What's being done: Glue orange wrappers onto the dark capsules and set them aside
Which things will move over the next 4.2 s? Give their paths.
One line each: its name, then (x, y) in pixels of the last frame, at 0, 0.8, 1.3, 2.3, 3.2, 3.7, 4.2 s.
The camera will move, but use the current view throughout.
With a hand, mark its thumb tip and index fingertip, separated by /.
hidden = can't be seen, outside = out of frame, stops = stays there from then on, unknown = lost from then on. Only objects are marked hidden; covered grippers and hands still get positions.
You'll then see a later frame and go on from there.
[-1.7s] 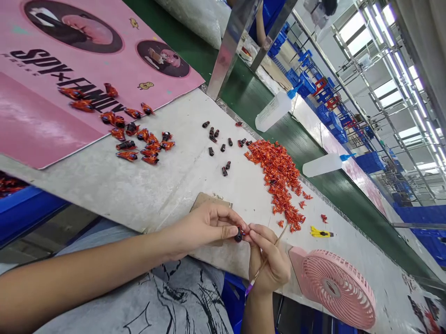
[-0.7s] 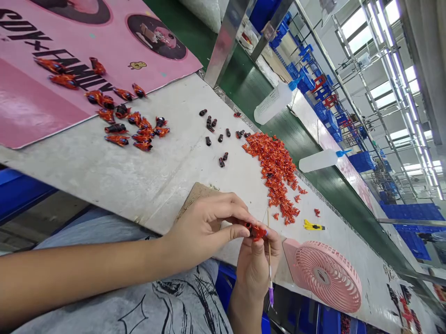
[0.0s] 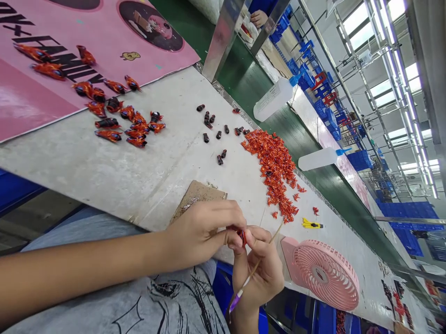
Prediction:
wooden glue stick with purple end: (256, 269) (256, 270) (249, 261) (256, 228) (233, 226) (234, 225) (235, 222)
dark capsule: (240, 236) (233, 241) (228, 235) hidden hidden (142, 138) (142, 138)
orange wrapper: (242, 238) (236, 244) (233, 239) hidden hidden (141, 137) (141, 137)
dark capsule: (206, 138) (206, 138) (206, 138) (206, 138) (191, 166) (177, 195) (173, 191)
left hand: (243, 231)/(244, 246) (238, 236)/(217, 252) (231, 235)/(233, 248) (135, 112)/(129, 121) (192, 163)/(194, 169) (188, 200)/(181, 189) (187, 192)/(184, 184)
right hand: (235, 240)/(239, 238) (230, 241)/(237, 238) (224, 238)/(229, 248) (250, 206)/(242, 198) (216, 213)/(209, 218) (216, 211)/(208, 217) (215, 209)/(208, 220)

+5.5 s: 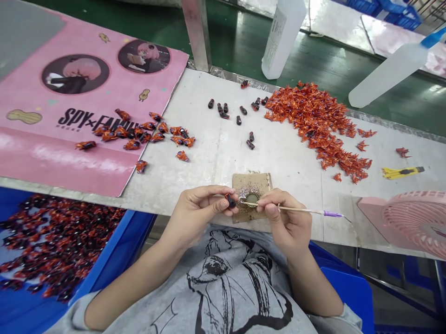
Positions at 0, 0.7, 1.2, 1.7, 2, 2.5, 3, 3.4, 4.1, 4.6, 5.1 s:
wooden glue stick with purple end: (294, 210) (296, 211) (295, 213) (290, 212) (293, 213) (297, 214) (346, 208) (344, 181) hidden hidden hidden
dark capsule: (231, 201) (242, 210) (240, 207) (241, 210) (241, 211) (240, 213) (232, 210) (237, 200) hidden hidden hidden
left hand: (241, 203)/(233, 192) (253, 209)/(244, 201) (251, 205)/(242, 199) (251, 208)/(244, 201) (252, 209)/(245, 202) (252, 211)/(244, 205) (239, 204)/(235, 200) (245, 193)/(238, 190) unknown
right hand: (267, 202)/(256, 208) (272, 206)/(259, 210) (267, 206)/(256, 214) (265, 207)/(254, 211) (267, 206)/(255, 211) (273, 207)/(258, 212) (348, 180)/(340, 181) (332, 163)/(333, 169) unknown

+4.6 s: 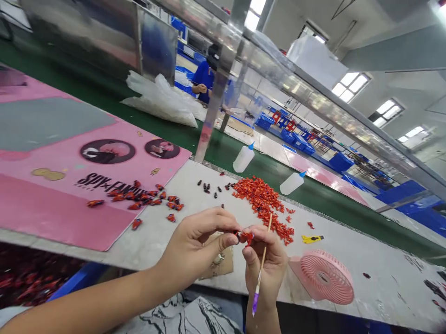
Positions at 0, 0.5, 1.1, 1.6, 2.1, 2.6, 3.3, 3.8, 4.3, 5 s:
wooden glue stick with purple end: (263, 262) (169, 243) (235, 210) (239, 218) (236, 226) (224, 248) (238, 248) (237, 251) (232, 254) (232, 246)
dark capsule: (240, 238) (162, 216) (165, 211) (167, 219) (175, 219) (205, 230) (224, 238) (221, 240) (219, 244) (214, 238)
orange wrapper: (247, 238) (153, 207) (221, 196) (229, 197) (226, 211) (212, 228) (225, 233) (222, 236) (220, 240) (216, 236)
left hand: (239, 234)/(246, 236) (163, 201)/(162, 208) (150, 209)/(159, 208) (161, 220)/(172, 220) (169, 219)/(178, 219) (201, 233)/(210, 230) (222, 245)/(225, 230) (224, 243)/(225, 237) (221, 244)/(222, 245) (216, 239)/(208, 248)
right hand: (244, 248)/(250, 235) (157, 219)/(157, 207) (221, 202)/(227, 199) (227, 202)/(232, 202) (220, 217)/(226, 213) (207, 238)/(212, 230) (226, 249)/(226, 240) (224, 252)/(224, 243) (218, 249)/(218, 247) (220, 244)/(214, 240)

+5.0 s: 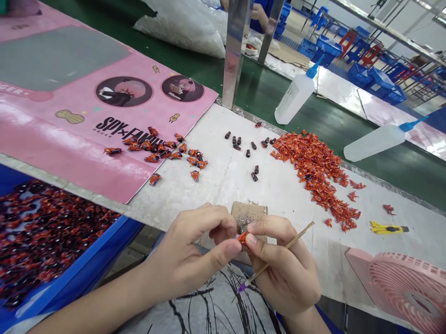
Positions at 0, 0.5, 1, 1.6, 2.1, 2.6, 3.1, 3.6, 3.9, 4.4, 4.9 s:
wooden glue stick with purple end: (276, 257) (269, 262) (261, 247) (330, 254) (285, 249) (280, 237) (275, 232) (292, 235) (284, 234) (295, 242) (288, 237)
dark capsule: (241, 239) (243, 242) (235, 228) hidden hidden (219, 174) stops
orange wrapper: (244, 238) (248, 245) (231, 224) hidden hidden (218, 173) stops
dark capsule: (254, 176) (254, 176) (254, 176) (254, 176) (244, 189) (225, 211) (226, 221) (234, 231) (236, 231) (239, 236) (240, 240)
left hand: (245, 240)/(232, 244) (246, 244)/(255, 245) (233, 221)/(230, 231) (226, 167)/(228, 169) (245, 185)/(248, 187) (234, 208)/(229, 204) (238, 223)/(228, 209) (242, 234)/(233, 221) (245, 233)/(235, 221) (247, 236)/(238, 222) (248, 241)/(241, 227)
right hand: (253, 240)/(241, 241) (232, 258)/(244, 244) (230, 243)/(238, 217) (345, 243)/(304, 220) (263, 236)/(253, 238) (259, 228)/(249, 237) (256, 227)/(251, 238) (276, 227)/(260, 232) (263, 225)/(249, 235) (269, 234)/(255, 239) (267, 231)/(253, 236)

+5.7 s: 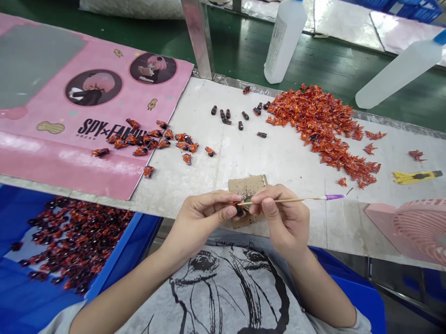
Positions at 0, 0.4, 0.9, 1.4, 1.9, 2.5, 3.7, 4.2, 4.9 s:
wooden glue stick with purple end: (291, 199) (387, 211) (329, 155) (332, 146) (321, 160) (330, 160) (365, 187) (387, 179) (373, 195)
dark capsule: (239, 211) (236, 203) (257, 188) (266, 162) (276, 167) (289, 172) (329, 165) (337, 159) (331, 170)
orange wrapper: hidden hidden hidden hidden hidden (312, 148) (339, 161) (350, 163) (339, 167)
left hand: (246, 208)/(240, 199) (242, 200)/(237, 195) (262, 181)/(257, 181) (277, 155)/(269, 162) (290, 156)/(278, 161) (299, 167)/(295, 166) (333, 159)/(339, 155) (336, 156)/(354, 155) (337, 164)/(357, 162)
right hand: (267, 198)/(253, 207) (379, 178)/(351, 193) (318, 153)/(312, 151) (321, 138)/(315, 143) (311, 142)/(306, 143) (308, 146)/(310, 148) (335, 171)/(343, 137) (343, 170)/(348, 163) (328, 181)/(337, 162)

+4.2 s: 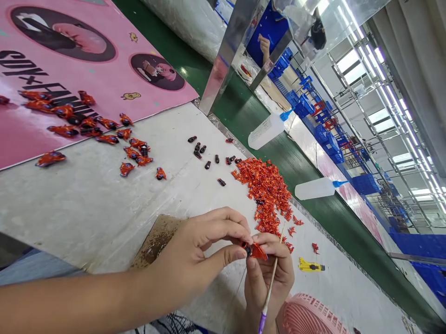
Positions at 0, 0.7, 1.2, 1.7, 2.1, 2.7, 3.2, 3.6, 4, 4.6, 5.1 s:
wooden glue stick with purple end: (272, 278) (260, 290) (262, 297) (251, 288) (264, 292) (272, 313) (292, 314) (269, 273) (254, 251) (210, 245) (219, 247)
dark capsule: (247, 250) (244, 255) (253, 273) (245, 267) (255, 269) (264, 300) (269, 294) hidden hidden hidden (156, 185)
orange wrapper: (258, 251) (250, 256) (257, 273) (259, 274) (261, 275) (268, 303) (272, 290) (154, 164) (154, 167) (154, 174) (154, 183)
dark capsule: (197, 155) (197, 155) (197, 155) (197, 155) (197, 155) (197, 155) (197, 155) (197, 155) (197, 155) (181, 174) (158, 237)
left hand: (248, 246)/(257, 253) (248, 251)/(257, 259) (254, 268)/(254, 276) (244, 265)/(244, 274) (259, 262)/(245, 265) (264, 318)/(242, 298) (270, 289)/(255, 284) (167, 157)/(164, 161) (187, 151)/(194, 151) (187, 178)/(192, 176) (170, 240)/(168, 220)
right hand: (252, 256)/(257, 251) (240, 259)/(248, 250) (246, 271)/(245, 264) (238, 261)/(232, 265) (228, 275)/(248, 262) (242, 292)/(251, 296) (254, 327)/(278, 274) (263, 256)/(258, 231) (263, 243)/(233, 221) (175, 245)/(173, 259) (200, 247)/(183, 253)

